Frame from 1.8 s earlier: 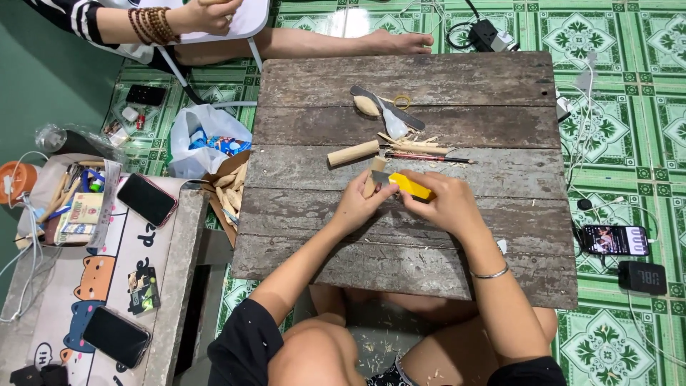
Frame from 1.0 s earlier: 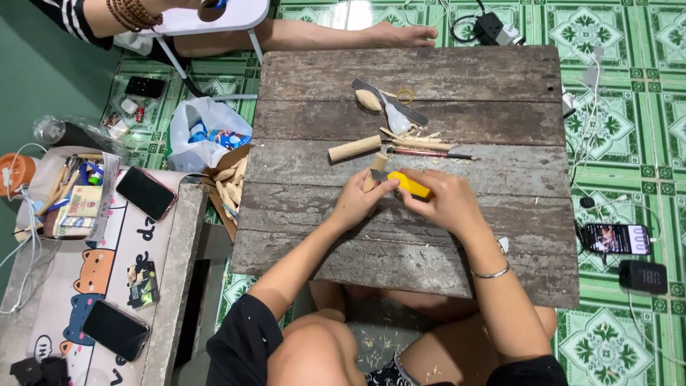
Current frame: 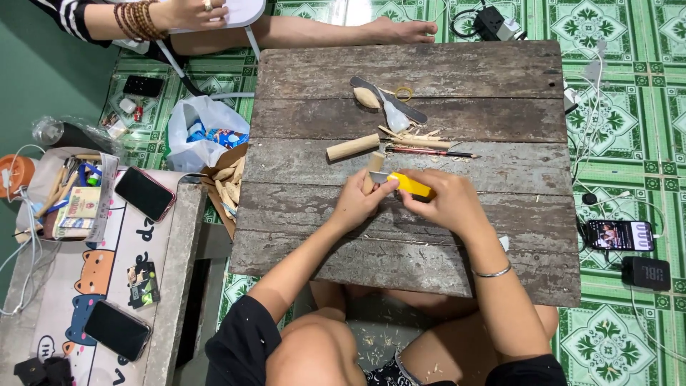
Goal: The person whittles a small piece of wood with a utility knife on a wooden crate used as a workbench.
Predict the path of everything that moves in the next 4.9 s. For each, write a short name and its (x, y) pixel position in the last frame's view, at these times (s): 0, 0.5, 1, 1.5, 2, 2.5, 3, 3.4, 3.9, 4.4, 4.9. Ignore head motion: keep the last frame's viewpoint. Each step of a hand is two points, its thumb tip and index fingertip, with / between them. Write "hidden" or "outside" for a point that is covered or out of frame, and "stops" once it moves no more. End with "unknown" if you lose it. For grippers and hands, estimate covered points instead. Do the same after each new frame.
left hand: (398, 181)/(380, 190) (396, 176)/(379, 191) (397, 177)/(383, 187) (397, 175)/(387, 178) (393, 183)/(382, 171) (403, 184)/(385, 184) (406, 188)/(386, 191) (398, 183)/(381, 193) (400, 183)/(383, 193) (406, 188)/(385, 193) (397, 187)/(391, 180)
right hand: (403, 194)/(405, 174) (402, 191)/(402, 172) (401, 193)/(403, 173) (401, 190)/(403, 171) (401, 194)/(403, 176) (403, 194)/(404, 174) (401, 197)/(403, 176) (402, 194)/(404, 176) (405, 194)/(406, 174) (404, 197)/(404, 176) (400, 239)/(401, 209)

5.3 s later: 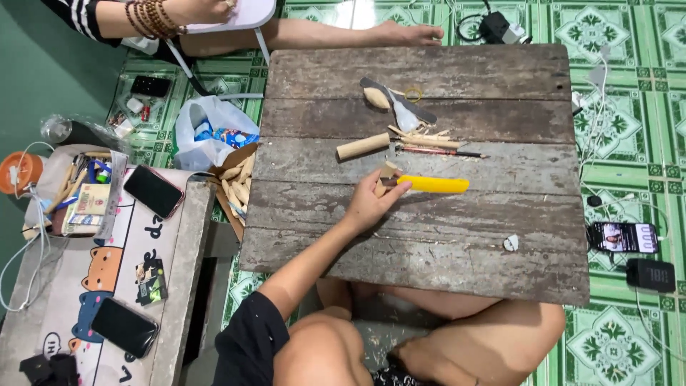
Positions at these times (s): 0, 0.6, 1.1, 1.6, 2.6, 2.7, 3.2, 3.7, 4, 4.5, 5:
left hand: (405, 187)/(403, 177) (405, 185)/(401, 176) (406, 189)/(404, 179) (407, 188)/(404, 178) (411, 178)/(400, 184) (410, 177)/(398, 185) (415, 180)/(403, 173) (414, 175)/(399, 181) (416, 181)/(401, 181) (412, 169)/(398, 182) (410, 176)/(398, 171)
right hand: (400, 351)/(403, 354) (412, 334)/(424, 334) (388, 342)/(386, 333) (386, 343)/(389, 334) (421, 191)/(422, 162) (419, 187)/(420, 167) stops

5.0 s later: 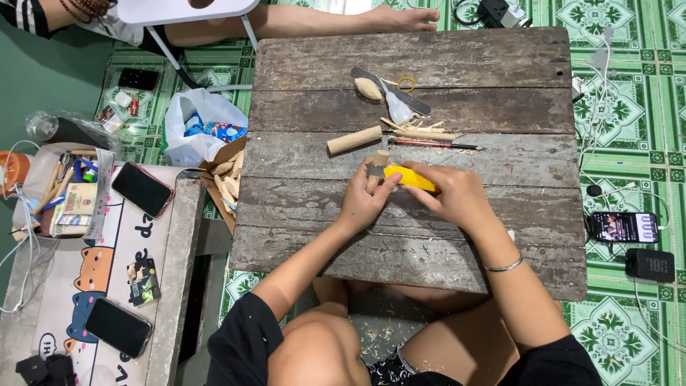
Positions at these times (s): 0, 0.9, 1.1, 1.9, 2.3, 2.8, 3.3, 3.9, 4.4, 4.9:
left hand: (402, 175)/(390, 170) (403, 175)/(391, 165) (400, 171)/(388, 168) (404, 174)/(390, 175) (401, 172)/(384, 183) (399, 173)/(388, 164) (393, 168)/(386, 171) (394, 174)/(382, 161) (394, 174)/(380, 176) (397, 165)/(379, 178)

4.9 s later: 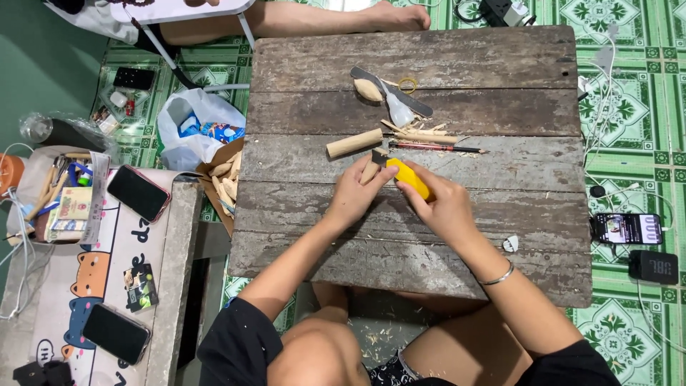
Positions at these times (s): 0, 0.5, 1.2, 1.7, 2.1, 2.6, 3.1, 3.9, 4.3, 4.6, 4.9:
left hand: (399, 167)/(381, 180) (406, 170)/(390, 174) (399, 168)/(377, 189) (405, 182)/(386, 189) (409, 179)/(385, 179) (405, 175)/(378, 186) (403, 181)/(391, 173) (404, 186)/(394, 176) (401, 179)/(392, 174) (405, 185)/(390, 170) (408, 180)/(392, 180)

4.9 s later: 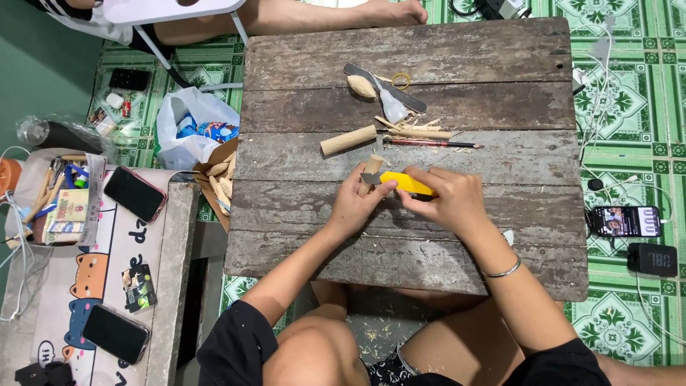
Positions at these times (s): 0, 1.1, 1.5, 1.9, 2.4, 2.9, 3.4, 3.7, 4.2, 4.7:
yellow utility knife: (407, 183) (407, 179) (407, 179) (407, 188) (404, 185) (407, 184) (446, 151) (417, 180) stops
small whittled wood piece: (370, 174) (367, 173) (367, 178) (371, 176) (369, 180) (370, 180) (369, 175) (374, 173) (379, 171) (384, 172)
left hand: (405, 179)/(388, 180) (398, 176)/(383, 179) (397, 174)/(379, 190) (400, 187)/(382, 181) (400, 184)/(385, 182) (402, 183)/(387, 182) (388, 178)/(379, 180) (366, 166)/(388, 164) (402, 185)/(392, 152) (406, 183)/(397, 153)
right hand: (402, 192)/(410, 174) (405, 187)/(410, 168) (405, 187)/(407, 170) (405, 197)/(407, 179) (405, 196)/(404, 178) (405, 194)/(406, 174) (438, 166)/(445, 143) (413, 190)/(417, 172) stops

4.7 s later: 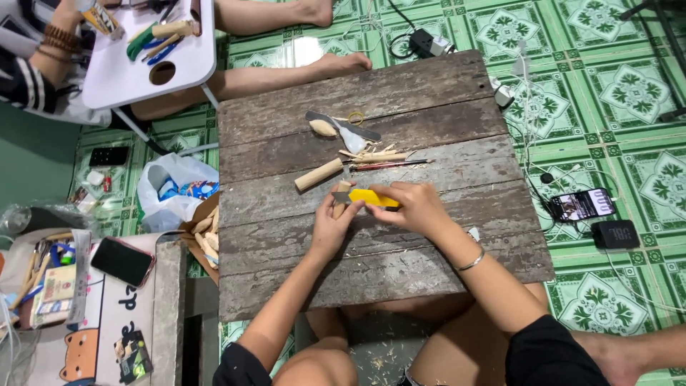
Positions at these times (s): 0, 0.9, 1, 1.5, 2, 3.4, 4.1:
yellow utility knife: (373, 198) (373, 200) (373, 202) (372, 199) (364, 190) (357, 189) (364, 194)
left hand: (362, 204)/(350, 180) (361, 205)/(343, 182) (360, 210)/(350, 200) (356, 207)/(348, 205) (355, 194)/(346, 204) (349, 193)/(339, 202) (359, 192)/(345, 194)
right hand: (373, 208)/(372, 191) (372, 211)/(373, 194) (372, 213)/(374, 195) (372, 207)/(371, 190) (365, 203)/(365, 183) (358, 200)/(358, 181) (366, 203)/(366, 186)

